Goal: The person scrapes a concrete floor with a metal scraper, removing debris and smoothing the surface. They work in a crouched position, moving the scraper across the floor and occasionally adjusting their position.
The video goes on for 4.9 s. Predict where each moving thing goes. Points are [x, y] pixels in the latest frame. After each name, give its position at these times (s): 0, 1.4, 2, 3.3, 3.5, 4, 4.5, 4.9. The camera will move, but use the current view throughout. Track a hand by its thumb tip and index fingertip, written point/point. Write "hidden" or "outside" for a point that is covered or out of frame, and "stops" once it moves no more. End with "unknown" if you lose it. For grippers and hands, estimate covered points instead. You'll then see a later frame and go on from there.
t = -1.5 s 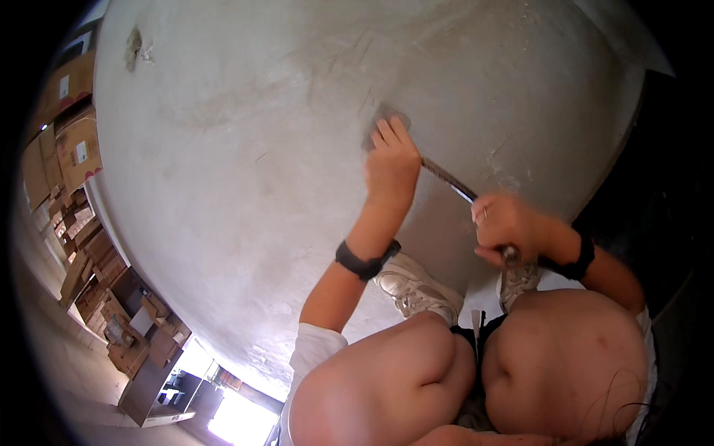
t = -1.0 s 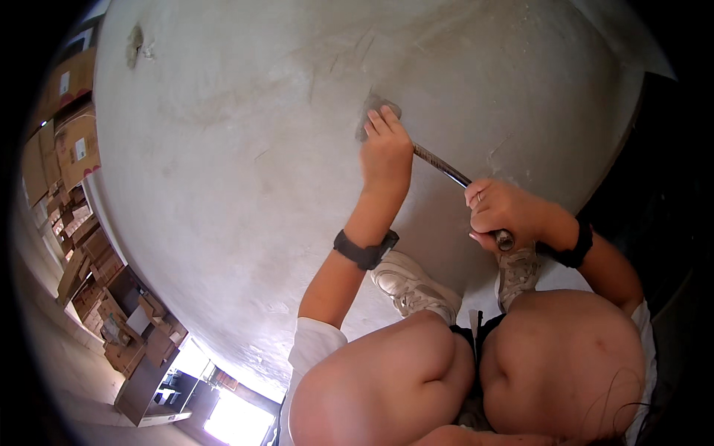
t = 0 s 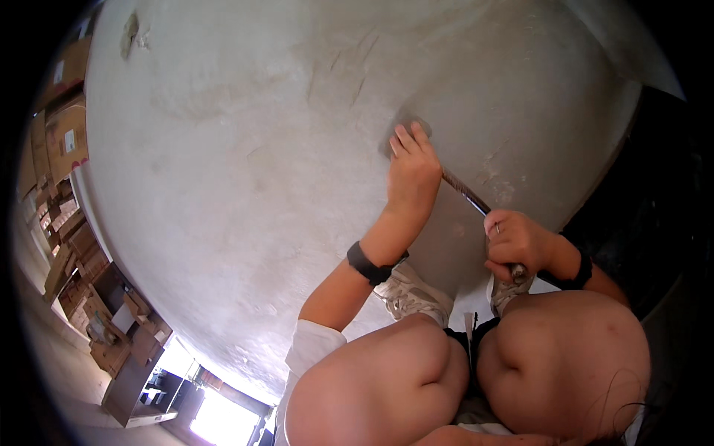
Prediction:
metal scraper with T-handle: [461, 187] [440, 193] [401, 102] [410, 212] [408, 216] [465, 194] [470, 170] [501, 161]
left hand: [411, 151]/[410, 120] [401, 162]/[403, 132] [349, 75]/[350, 58] [422, 243]/[431, 232] [427, 253]/[438, 230] [385, 254]/[384, 260] [372, 236]/[365, 226] [458, 182]/[467, 154]
right hand: [492, 261]/[511, 260] [470, 277]/[493, 272] [434, 173]/[469, 173] [424, 290]/[418, 290] [430, 261]/[419, 262] [487, 220]/[484, 166] [522, 130]/[502, 151] [553, 113]/[539, 144]

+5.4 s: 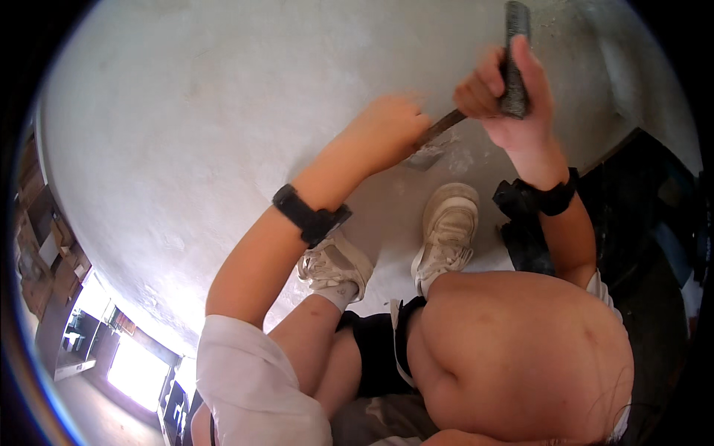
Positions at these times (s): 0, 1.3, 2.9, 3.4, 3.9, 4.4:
metal scraper with T-handle: [446, 123] [424, 117] [410, 104] [413, 105] [422, 74] [440, 69]
left hand: [413, 143]/[415, 133] [437, 121]/[438, 127] [442, 117]/[432, 134] [439, 111]/[431, 138] [452, 84]/[443, 111] [461, 81]/[450, 106]
right hand: [524, 41]/[504, 94] [420, 52]/[430, 91] [408, 32]/[421, 60] [402, 38]/[405, 57] outside/[453, 32] outside/[468, 24]

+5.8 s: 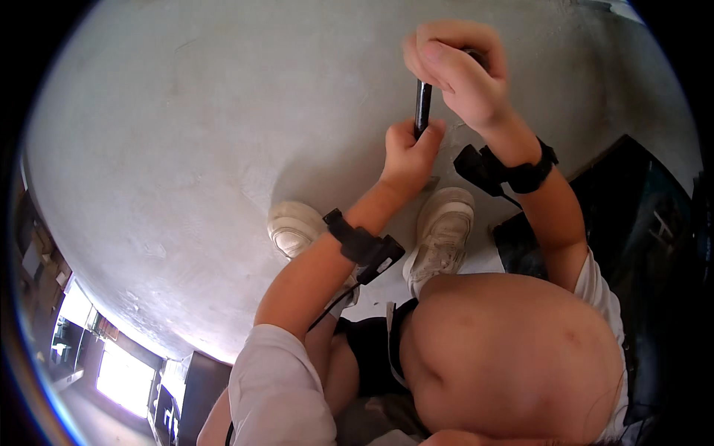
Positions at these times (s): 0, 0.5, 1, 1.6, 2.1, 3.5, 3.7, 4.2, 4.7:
metal scraper with T-handle: [422, 116] [431, 127] [429, 130] [437, 154] [347, 159] [377, 215] [399, 207] [304, 214] [257, 411]
left hand: [442, 118]/[431, 145] [446, 131]/[433, 153] [438, 138]/[422, 157] [442, 159]/[426, 169] [317, 171]/[297, 161] [373, 225]/[367, 217] [389, 217]/[383, 208] [296, 227]/[297, 214] [266, 412]/[269, 413]
right hand: [425, 51]/[434, 70] [459, 70]/[460, 90] [466, 78]/[470, 105] [486, 120]/[494, 145] [422, 218]/[433, 213] [493, 224]/[500, 217] [517, 244]/[519, 253] [510, 241]/[516, 248] [515, 316]/[518, 317]

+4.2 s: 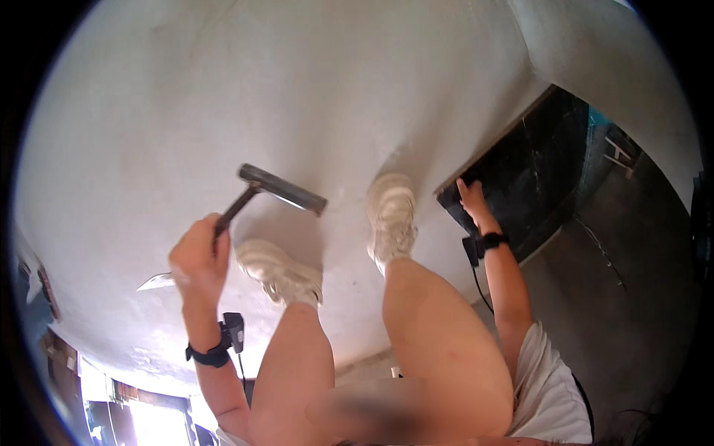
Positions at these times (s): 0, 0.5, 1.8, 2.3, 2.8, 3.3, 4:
metal scraper with T-handle: [226, 219] [264, 404] [319, 398] [415, 420] [418, 441] [404, 445] [352, 435]
small wooden stool: [621, 152] [621, 152] [621, 152] [621, 152] [626, 82] [635, 139] [412, 336]
left hand: [224, 231]/[220, 221] [272, 402]/[276, 403] [323, 403]/[322, 407] [424, 426]/[407, 426] [426, 444]/[412, 444] [412, 445]/[412, 444] outside/[324, 445]
right hand: [457, 180]/[466, 185] [478, 252]/[482, 252] [556, 311]/[553, 307] [660, 224]/[652, 212] [693, 184]/[692, 187] [669, 234]/[664, 219] outside

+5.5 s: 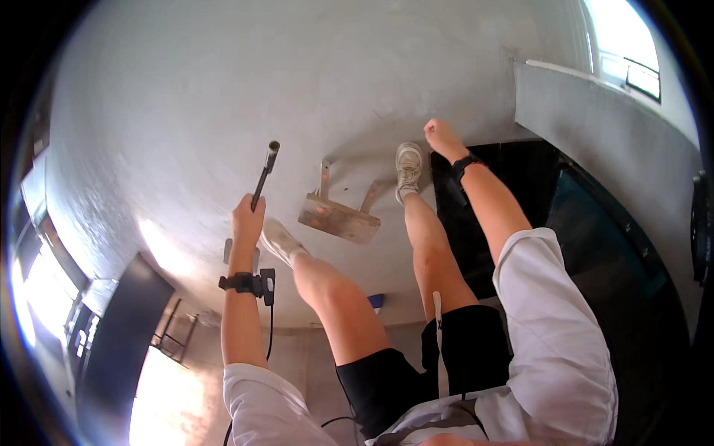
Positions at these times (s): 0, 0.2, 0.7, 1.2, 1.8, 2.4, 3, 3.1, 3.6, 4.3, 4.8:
metal scraper with T-handle: [258, 194] [253, 152] [337, 76] [342, 53] [252, 87] [257, 108] [279, 98] [274, 100] [304, 79] [399, 101] [423, 125]
small wooden stool: [339, 216] [339, 216] [339, 216] [339, 216] hidden hidden hidden hidden [373, 227] [387, 206] [387, 206]
left hand: [262, 197]/[258, 205] [259, 152]/[252, 159] [347, 77]/[328, 76] [342, 60]/[327, 59] [256, 94]/[249, 102] [259, 115]/[256, 120] [281, 105]/[274, 111] [281, 102]/[276, 109] [288, 93]/[282, 100] [397, 104]/[392, 98] [422, 130]/[419, 123]
right hand: [427, 132]/[425, 134] [439, 141]/[437, 142] [428, 170]/[428, 173] [410, 60]/[416, 60] [478, 211]/[481, 209] [399, 248]/[398, 249] [400, 209]/[401, 205] [400, 201]/[401, 197] [412, 214]/[413, 211] [461, 155]/[467, 131] [440, 163]/[444, 132]

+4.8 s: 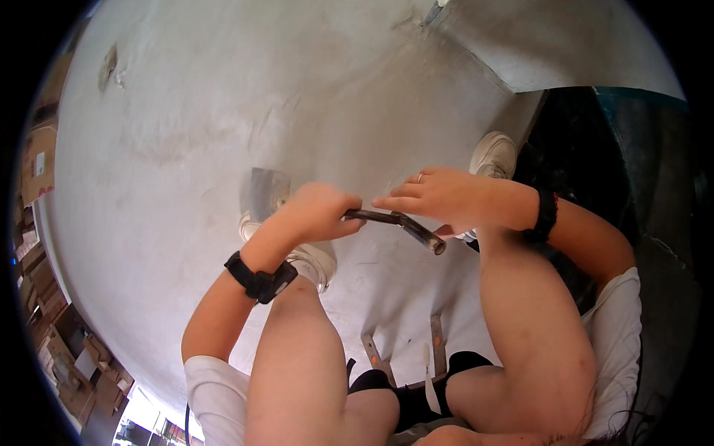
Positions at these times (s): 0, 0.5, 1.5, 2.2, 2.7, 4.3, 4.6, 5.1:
metal scraper with T-handle: [355, 214] [395, 164] [380, 195] [344, 166] [333, 151] [330, 151] [322, 143] [330, 149]
left hand: [359, 223]/[348, 216] [385, 172]/[384, 167] [374, 189]/[374, 187] [354, 194]/[362, 184] [366, 180]/[362, 170] [357, 181]/[356, 171] [348, 175]/[348, 162] [351, 178]/[354, 168]
right hand: [429, 235]/[377, 201] [429, 190]/[441, 181] [402, 247]/[408, 237] [368, 240]/[382, 228] [372, 227]/[385, 217] [363, 237]/[378, 226] [351, 230]/[365, 221] [355, 237]/[370, 226]

